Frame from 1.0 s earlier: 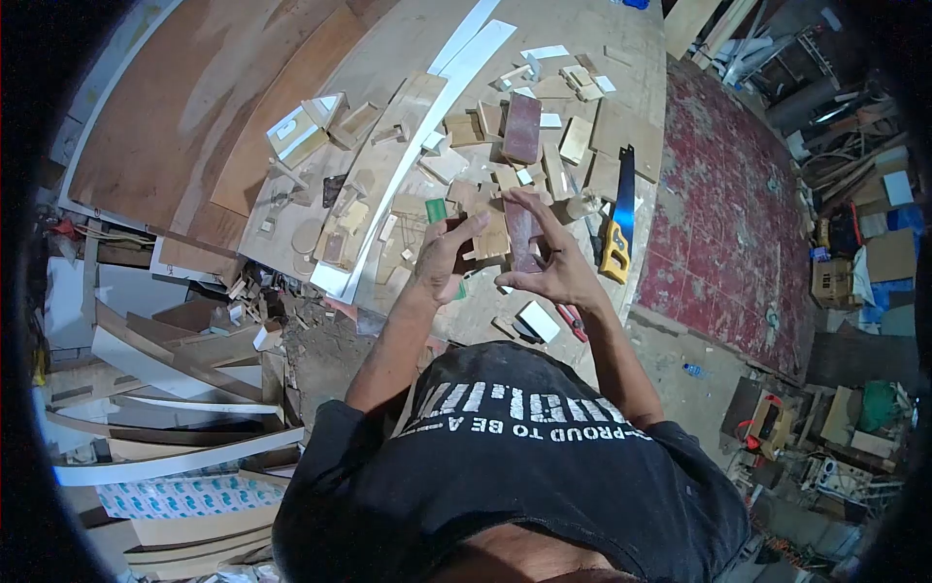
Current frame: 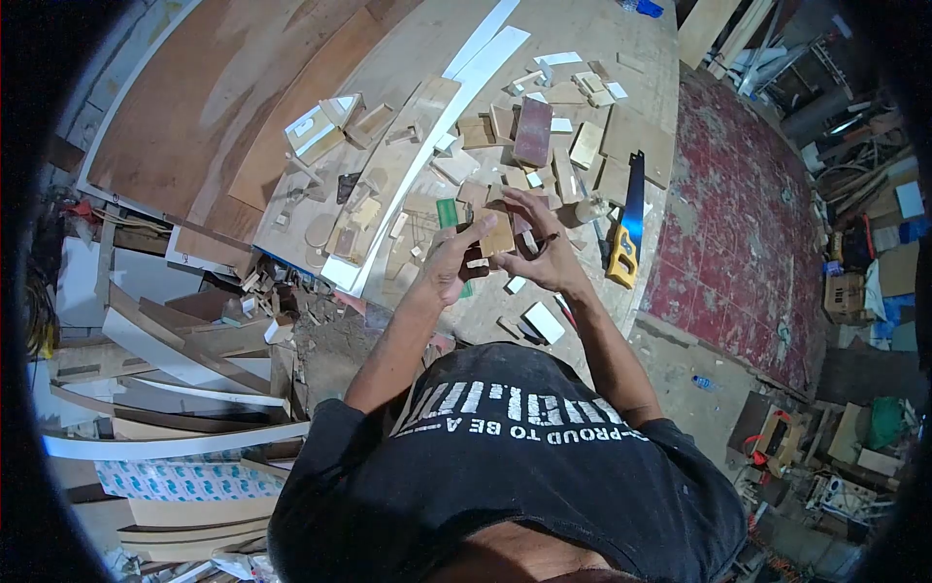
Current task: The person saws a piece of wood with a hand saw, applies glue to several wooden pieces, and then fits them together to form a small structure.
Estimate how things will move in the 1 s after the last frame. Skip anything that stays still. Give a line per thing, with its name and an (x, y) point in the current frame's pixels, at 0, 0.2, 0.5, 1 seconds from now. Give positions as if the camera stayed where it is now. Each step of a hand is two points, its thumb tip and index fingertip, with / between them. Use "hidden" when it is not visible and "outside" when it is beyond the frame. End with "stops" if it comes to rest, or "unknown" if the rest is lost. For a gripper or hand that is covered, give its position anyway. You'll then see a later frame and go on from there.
small assembled wooden structure: (491, 239) (479, 240) (392, 205) (385, 151)
left hand: (489, 221)/(493, 223) (479, 225)/(483, 221) (413, 207)/(392, 190) (399, 158)/(381, 144)
right hand: (496, 263)/(506, 190) (492, 273)/(503, 190) (540, 263)/(557, 213) (545, 258)/(559, 227)

